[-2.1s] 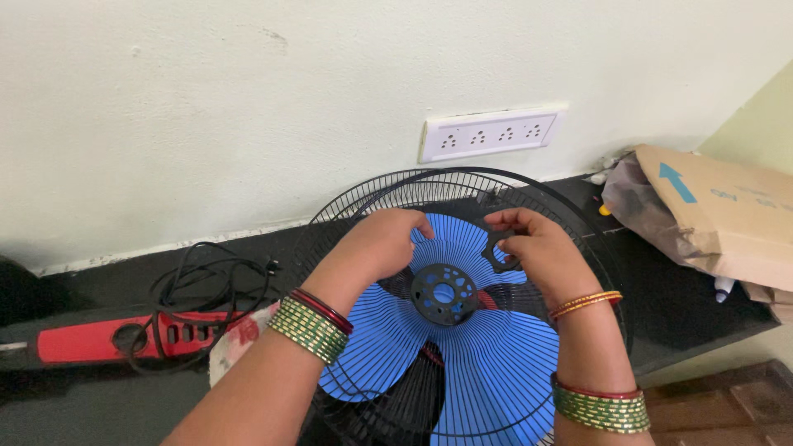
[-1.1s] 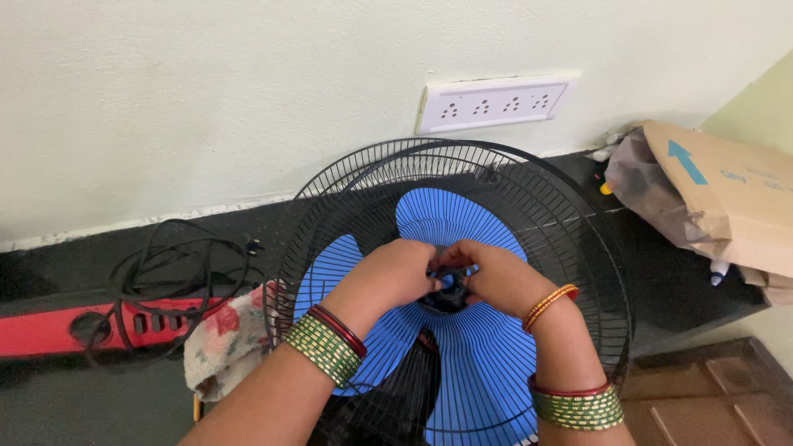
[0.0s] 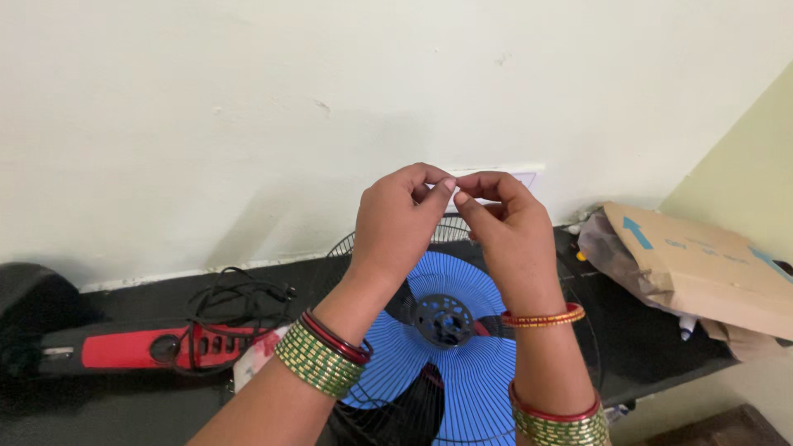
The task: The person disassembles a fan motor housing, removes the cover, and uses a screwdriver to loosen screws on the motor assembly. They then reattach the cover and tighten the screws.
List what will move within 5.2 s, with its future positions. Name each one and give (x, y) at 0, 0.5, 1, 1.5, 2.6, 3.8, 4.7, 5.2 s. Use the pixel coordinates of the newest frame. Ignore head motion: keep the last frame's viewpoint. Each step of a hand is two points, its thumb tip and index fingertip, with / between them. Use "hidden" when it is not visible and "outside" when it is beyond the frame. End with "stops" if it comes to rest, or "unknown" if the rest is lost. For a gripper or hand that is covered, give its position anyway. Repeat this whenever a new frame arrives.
left hand: (449, 183)/(447, 187) (373, 134)/(396, 167) (164, 148)/(216, 195) outside outside outside outside outside
right hand: (460, 195)/(462, 188) (419, 193)/(427, 180) (251, 227)/(262, 209) (26, 291)/(45, 272) outside outside outside outside

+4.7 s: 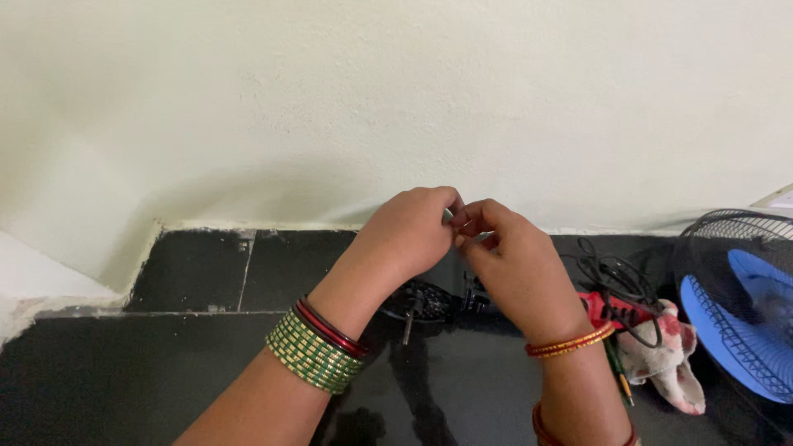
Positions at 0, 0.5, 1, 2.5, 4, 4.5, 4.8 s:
black fan motor with red control stem and cord: (434, 291) (434, 291) (425, 265) (424, 294) (415, 278) (416, 284) (415, 288)
left hand: (451, 223)/(452, 220) (432, 276)/(431, 246) (426, 319)/(442, 242) (430, 325)/(440, 265) (425, 223)/(407, 229) (427, 230)/(409, 230) (429, 230)/(410, 231)
right hand: (462, 239)/(462, 224) (425, 281)/(426, 246) (426, 327)/(429, 257) (437, 307)/(442, 265) (434, 225)/(437, 232) (438, 234)/(445, 230) (435, 236)/(443, 231)

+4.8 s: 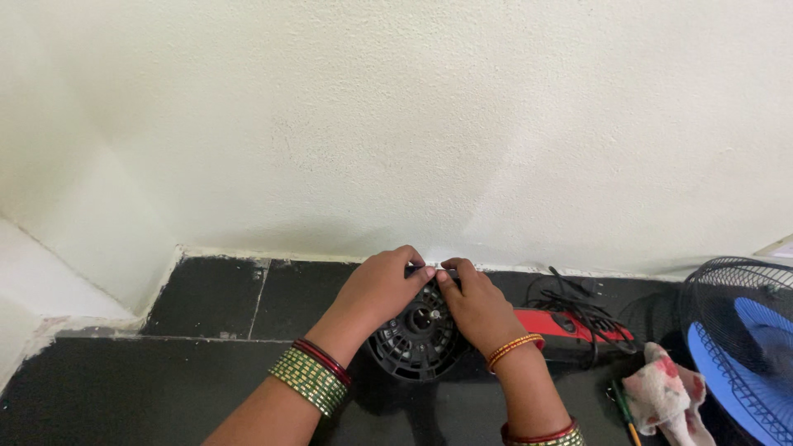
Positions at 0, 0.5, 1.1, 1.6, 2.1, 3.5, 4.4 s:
black fan motor with red control stem and cord: (419, 327) (422, 313) (430, 291) (429, 269) (424, 282) (432, 283) (434, 296)
left hand: (434, 268)/(416, 268) (412, 257)/(393, 266) (393, 249)/(394, 255) (393, 224)/(389, 226) (404, 249)/(389, 233) (413, 256)/(401, 234) (416, 264)/(403, 242)
right hand: (441, 273)/(449, 268) (446, 261)/(454, 277) (460, 247)/(466, 266) (463, 236)/(472, 235) (445, 249)/(453, 238) (453, 262)/(476, 249) (466, 268)/(475, 257)

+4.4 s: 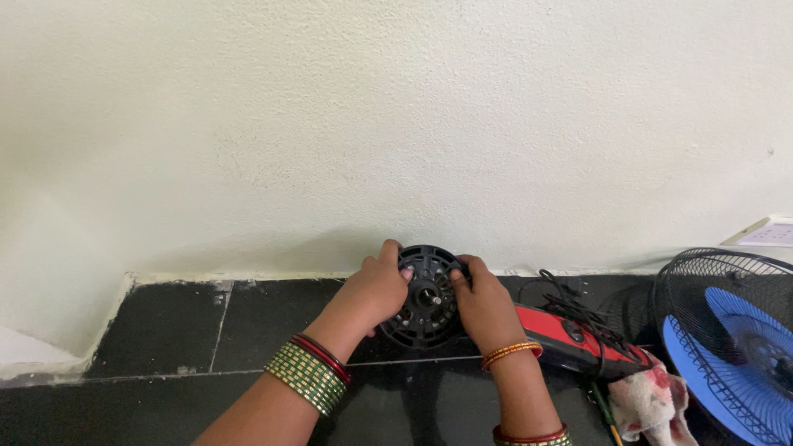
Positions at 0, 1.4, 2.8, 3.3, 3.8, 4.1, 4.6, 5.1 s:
green and yellow screwdriver: (606, 414) (606, 414) (606, 414) (606, 414) (606, 414) (612, 422) (616, 418) (637, 398)
left hand: (409, 268)/(394, 248) (402, 321)/(434, 285) (619, 385)/(610, 383) (631, 407)/(613, 390) (609, 394)/(603, 393) (605, 394)/(604, 392) (608, 396)/(593, 391) (638, 396)/(601, 384)
right hand: (456, 270)/(463, 260) (442, 348)/(444, 310) (646, 396)/(636, 382) (624, 389)/(611, 385) (605, 404)/(610, 397) (607, 412)/(609, 402) (602, 403)/(616, 408) (647, 405)/(640, 399)

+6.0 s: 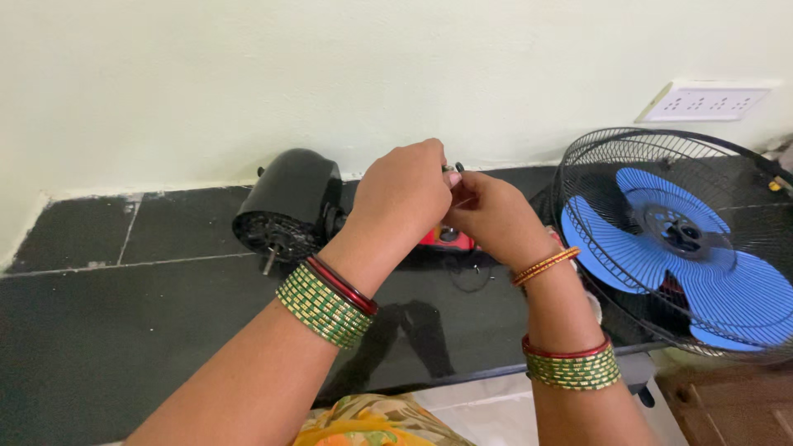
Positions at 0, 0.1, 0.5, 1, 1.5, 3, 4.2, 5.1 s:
black fan motor with red control stem and cord: (291, 204) (291, 204) (291, 204) (291, 204) (291, 204) (291, 225) (293, 241) (290, 227)
green and yellow screwdriver: (454, 170) (440, 168) (388, 165) (358, 174) (335, 180) (293, 211) (312, 223) (298, 166)
left hand: (455, 171)/(435, 175) (449, 170)/(428, 172) (410, 173)/(383, 172) (362, 175)/(344, 180) (326, 178)/(310, 180) (277, 271)/(294, 185) (297, 238)/(288, 194) (274, 166)/(277, 171)
right hand: (440, 210)/(442, 197) (435, 202)/(442, 192) (389, 192)/(395, 193) (361, 196)/(371, 191) (352, 193)/(354, 185) (283, 274)/(305, 184) (306, 237)/(314, 204) (285, 165)/(314, 189)

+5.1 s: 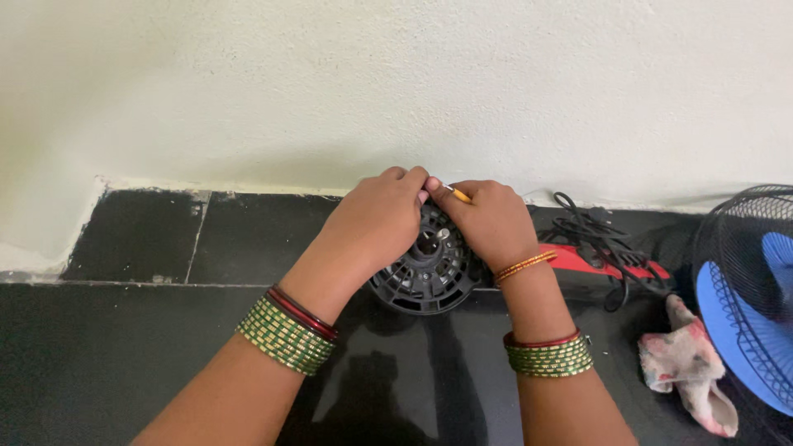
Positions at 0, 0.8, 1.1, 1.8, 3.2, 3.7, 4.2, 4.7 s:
black fan motor with red control stem and cord: (424, 258) (425, 249) (418, 258) (416, 272) (419, 275) (412, 277) (418, 273) (421, 273)
green and yellow screwdriver: (465, 198) (466, 189) (472, 187) (451, 234) hidden hidden hidden (434, 195)
left hand: (424, 189)/(419, 190) (419, 188)/(417, 187) (422, 193)/(428, 190) (417, 192)/(438, 210) (423, 191)/(418, 208) (425, 193)/(424, 208) stops
right hand: (430, 185)/(450, 209) (431, 185)/(449, 166) (466, 198)/(452, 166) (464, 231)/(455, 232) (451, 230)/(465, 230) (428, 216)/(435, 214) (441, 229)/(434, 192) (419, 204)/(428, 180)

